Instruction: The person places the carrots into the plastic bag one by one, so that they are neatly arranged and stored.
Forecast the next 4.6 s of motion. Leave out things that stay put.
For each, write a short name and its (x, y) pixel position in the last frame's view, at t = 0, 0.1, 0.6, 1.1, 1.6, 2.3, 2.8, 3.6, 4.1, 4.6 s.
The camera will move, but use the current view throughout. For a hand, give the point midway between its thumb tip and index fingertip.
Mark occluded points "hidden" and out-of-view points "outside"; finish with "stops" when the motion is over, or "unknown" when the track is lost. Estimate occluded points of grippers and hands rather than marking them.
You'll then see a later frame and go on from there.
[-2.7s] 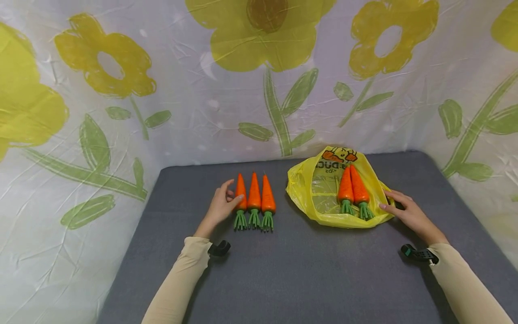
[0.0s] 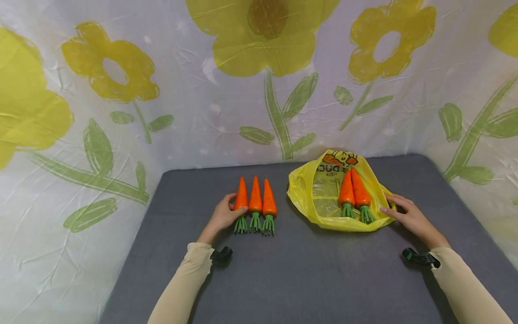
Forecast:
orange toy carrot: (241, 202) (241, 201) (240, 200) (240, 195) (243, 190) (256, 178) (267, 171) (297, 159) (317, 157) (333, 163)
left hand: (237, 200) (237, 200) (235, 198) (235, 193) (239, 187) (251, 178) (263, 168) (294, 157) (313, 155) (329, 161)

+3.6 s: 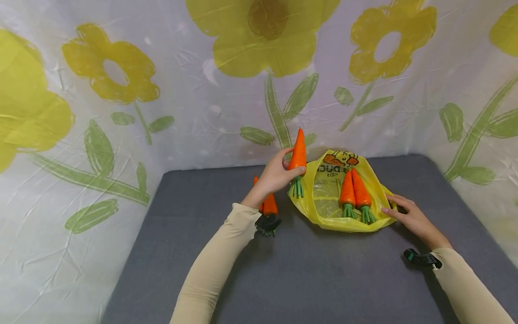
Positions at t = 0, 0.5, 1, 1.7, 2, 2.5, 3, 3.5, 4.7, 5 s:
orange toy carrot: (298, 159) (318, 158) (334, 164) (342, 172) (341, 177) (339, 180) (339, 184) (339, 186) (338, 188) (337, 190)
left hand: (294, 158) (314, 156) (329, 161) (338, 170) (337, 173) (336, 179) (335, 182) (335, 185) stops

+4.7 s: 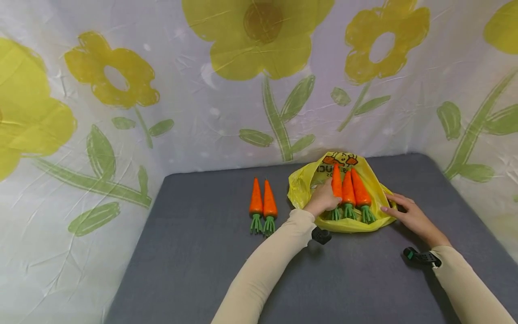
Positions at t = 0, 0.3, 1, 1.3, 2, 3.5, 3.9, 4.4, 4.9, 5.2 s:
left hand: (332, 187) (331, 187) (330, 190) (331, 191) (330, 190) (286, 161) (253, 175) (246, 192) (249, 197) (250, 199)

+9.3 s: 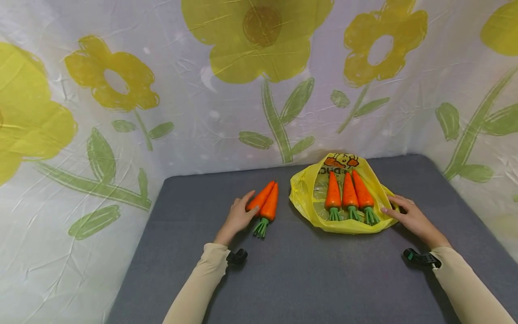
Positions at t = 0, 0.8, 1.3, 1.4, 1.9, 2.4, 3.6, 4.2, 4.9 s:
orange toy carrot: (258, 201) (254, 198) (254, 195) (254, 194) (264, 190) (277, 184) (332, 175) (344, 183) (334, 185)
left hand: (253, 198) (251, 200) (251, 195) (251, 194) (260, 189) (276, 183) (328, 176) (341, 181) (330, 183)

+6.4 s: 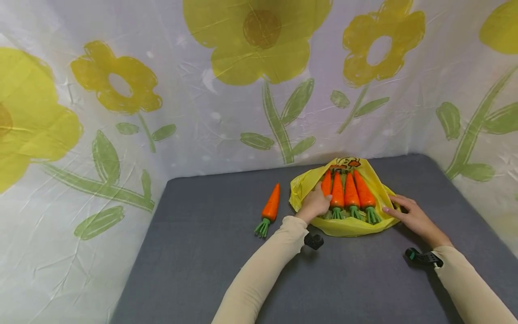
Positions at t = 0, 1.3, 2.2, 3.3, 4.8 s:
left hand: (321, 187) (319, 190) (318, 190) (317, 189) (288, 188)

